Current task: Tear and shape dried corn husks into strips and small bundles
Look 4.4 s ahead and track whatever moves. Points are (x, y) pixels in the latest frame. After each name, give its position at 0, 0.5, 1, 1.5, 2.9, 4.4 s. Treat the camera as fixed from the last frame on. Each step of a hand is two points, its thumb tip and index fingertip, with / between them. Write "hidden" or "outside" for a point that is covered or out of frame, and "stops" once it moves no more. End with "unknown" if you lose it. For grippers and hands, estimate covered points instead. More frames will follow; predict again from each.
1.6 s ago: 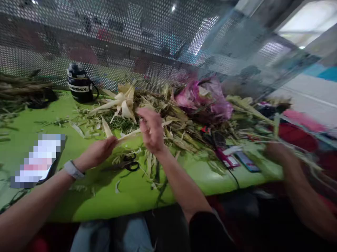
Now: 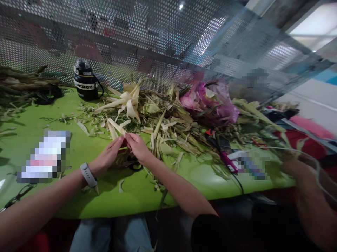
pale corn husk strip bundle: (119, 130) (125, 128) (122, 128) (130, 137) (129, 129) (114, 121)
left hand: (125, 138)/(132, 138) (124, 137)/(127, 135) (118, 132)/(121, 134) (133, 152)/(135, 158) (120, 136)/(125, 137) (110, 121)/(116, 120)
right hand: (123, 133)/(126, 142) (121, 134)/(121, 147) (118, 142)/(120, 149) unknown

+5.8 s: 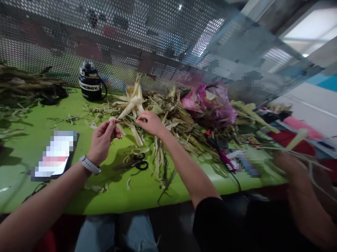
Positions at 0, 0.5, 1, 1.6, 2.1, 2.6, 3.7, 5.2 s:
thin green tying strand: hidden hidden hidden hidden hidden (141, 114) (142, 122) (131, 128)
left hand: (116, 122)/(120, 122) (113, 120)/(118, 122) (113, 120)/(118, 123) (114, 121)/(118, 123) (114, 121)/(118, 123) (116, 122)/(120, 124) (116, 122)/(120, 125) (124, 129)/(126, 132)
right hand: (137, 121)/(137, 122) (134, 122)/(132, 122) (128, 125)/(129, 121) (130, 125)/(129, 121) (125, 123)/(125, 123) (142, 108)/(143, 109) (144, 114)/(146, 116) (133, 124)/(128, 121)

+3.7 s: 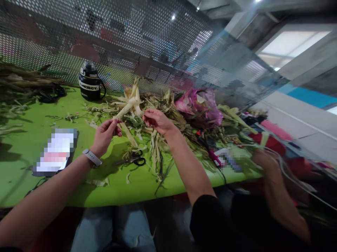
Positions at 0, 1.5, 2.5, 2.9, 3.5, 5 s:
pale corn husk strip bundle: (121, 124) (123, 125) (126, 125) (126, 127) (131, 132) (157, 162)
thin green tying strand: (141, 120) (133, 125) (144, 129) (130, 136) (132, 137) hidden
left hand: (118, 120)/(121, 123) (125, 126)/(127, 130) (124, 128)/(126, 130) (127, 133)/(129, 134) (131, 137)/(130, 139) (137, 141)/(136, 146)
right hand: (143, 113)/(145, 115) (135, 121)/(130, 119) (154, 128)/(152, 128) (130, 137)/(128, 136) (132, 135)/(133, 137) unknown

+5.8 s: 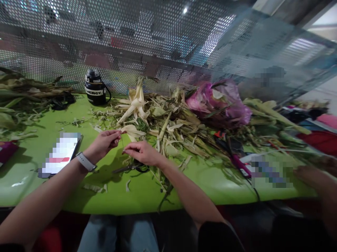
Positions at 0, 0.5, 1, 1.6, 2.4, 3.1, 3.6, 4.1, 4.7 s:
pale corn husk strip bundle: (133, 132) (136, 136) (144, 163) (135, 135) (131, 129) (133, 132) (133, 132) (137, 146) (133, 138)
thin green tying strand: (123, 143) hidden hidden hidden (124, 144) (125, 145) (128, 150) (133, 146) (132, 144)
left hand: (124, 133)/(123, 134) (124, 141)/(130, 141) (132, 167)/(131, 170) (119, 128)/(119, 126) (125, 135)/(125, 133) (128, 136)/(128, 135) (128, 137)/(128, 137) (133, 146)/(136, 143) (130, 139)/(129, 138)
right hand: (125, 153)/(123, 154) (145, 138)/(141, 138) (143, 133)/(141, 134) (129, 146)/(130, 148) (125, 146)/(129, 141) (124, 148)/(123, 148) (133, 141)/(133, 143) (136, 140)/(137, 142) (133, 138)/(135, 140)

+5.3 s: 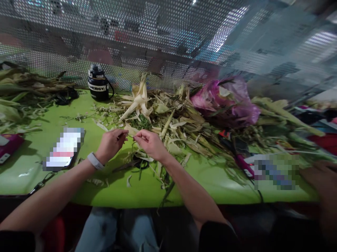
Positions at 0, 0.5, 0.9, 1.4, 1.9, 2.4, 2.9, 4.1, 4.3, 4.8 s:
pale corn husk strip bundle: (132, 132) (132, 133) (132, 134) (135, 137) (138, 152) (135, 145) (134, 144) (133, 141) (132, 143) (130, 145)
left hand: (127, 134)/(130, 134) (129, 136)/(129, 138) (128, 136)/(126, 141) (135, 148)/(139, 149) (138, 151)/(138, 152) (132, 141)/(131, 140) (132, 149)/(130, 149) (128, 140)/(128, 142) (129, 140)/(128, 141) (131, 142)/(129, 143)
right hand: (133, 138)/(135, 142) (137, 130)/(137, 135) (135, 132)/(137, 137) (138, 130)/(140, 134) (133, 133)/(138, 137) (136, 131)/(139, 135) (137, 133)/(142, 138) (137, 141)/(137, 143) (132, 145)/(133, 151) (132, 145)/(132, 150)

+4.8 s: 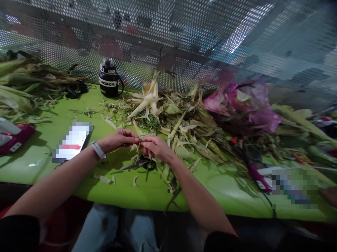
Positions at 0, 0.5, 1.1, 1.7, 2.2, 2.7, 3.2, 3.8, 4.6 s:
pale corn husk strip bundle: (139, 143) (140, 144) (139, 144) (139, 143) (139, 142) (138, 142) (135, 142) (136, 135) (141, 134)
left hand: (141, 141)/(138, 142) (140, 141)/(138, 141) (140, 141)/(137, 142) (140, 140)/(136, 140) (138, 142)/(140, 136) (138, 141)/(140, 132) (135, 141)/(137, 133) (135, 140)/(140, 131) (137, 136)/(139, 129)
right hand: (141, 144)/(141, 149) (143, 142)/(143, 148) (141, 146)/(142, 149) (138, 138)/(140, 147) (141, 143)/(144, 149) (138, 147)/(140, 136) (140, 146)/(139, 143) (141, 140)/(138, 137) (146, 136)/(145, 136)

